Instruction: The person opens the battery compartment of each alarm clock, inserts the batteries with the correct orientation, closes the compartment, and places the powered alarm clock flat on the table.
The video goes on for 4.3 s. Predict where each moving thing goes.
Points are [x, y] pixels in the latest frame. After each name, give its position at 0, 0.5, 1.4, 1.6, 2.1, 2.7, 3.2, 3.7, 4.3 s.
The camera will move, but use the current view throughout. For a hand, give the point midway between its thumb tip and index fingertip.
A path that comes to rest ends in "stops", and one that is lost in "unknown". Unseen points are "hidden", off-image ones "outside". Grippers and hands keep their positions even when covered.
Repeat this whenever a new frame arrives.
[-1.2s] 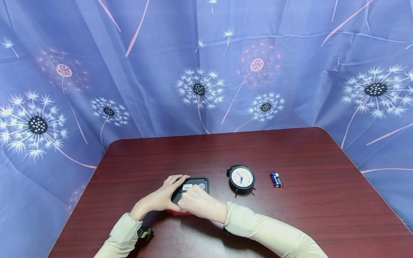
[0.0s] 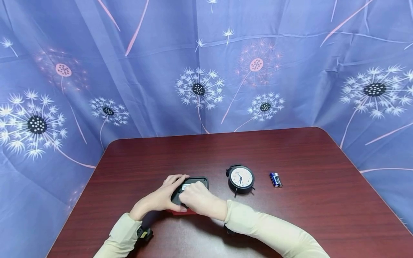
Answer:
right hand: [189, 202] [184, 203] [180, 206] [185, 203] [188, 199] stops

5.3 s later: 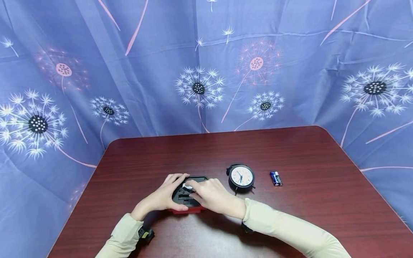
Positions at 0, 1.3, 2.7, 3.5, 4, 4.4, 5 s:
black battery cover: [189, 190] [196, 196] hidden [206, 215] [206, 217] stops
right hand: [190, 191] [200, 201] [205, 211] [212, 216] [215, 218] stops

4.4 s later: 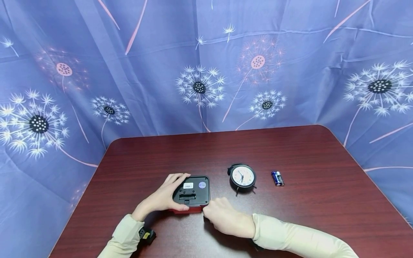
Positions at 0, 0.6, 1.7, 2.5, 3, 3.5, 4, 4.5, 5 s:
blue AA battery: [276, 178] [276, 178] [276, 178] [276, 178] [276, 178] [276, 178] [274, 178] [272, 177] [269, 170]
right hand: [215, 218] [215, 221] [214, 208] [241, 175] [255, 162] [270, 173] [280, 180] [275, 175] [269, 171]

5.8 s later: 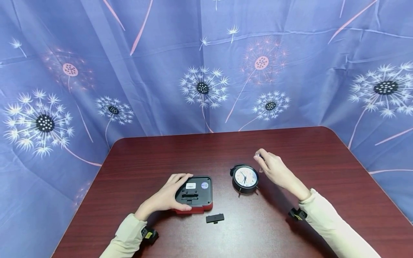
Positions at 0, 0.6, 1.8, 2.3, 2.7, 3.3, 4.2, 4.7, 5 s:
blue AA battery: [261, 164] [247, 164] [208, 186] [199, 194] [196, 195] [192, 197] stops
right hand: [257, 159] [247, 166] [212, 183] [203, 192] [198, 194] [195, 194] [198, 196] [199, 200] [201, 202]

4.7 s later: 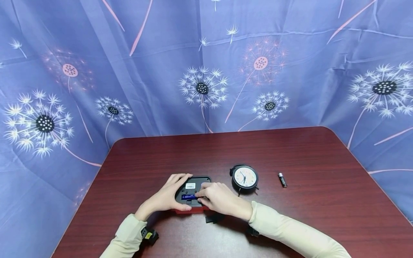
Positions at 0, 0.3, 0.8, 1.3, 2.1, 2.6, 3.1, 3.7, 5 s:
black battery cover: [214, 219] [214, 219] [214, 219] [214, 219] [214, 219] [214, 219] [213, 219] [200, 213] [187, 195]
right hand: [199, 200] [201, 202] [204, 203] [204, 203] [203, 198] [215, 211] [218, 224] [207, 214] [193, 200]

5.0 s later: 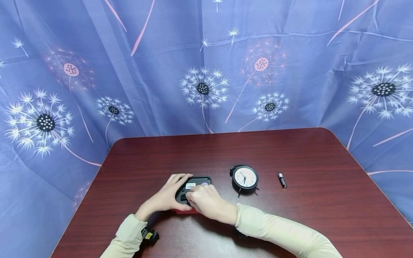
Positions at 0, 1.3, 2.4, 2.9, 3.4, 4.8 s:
right hand: [193, 200] [194, 198] [197, 185] [196, 187] [196, 188] [206, 189]

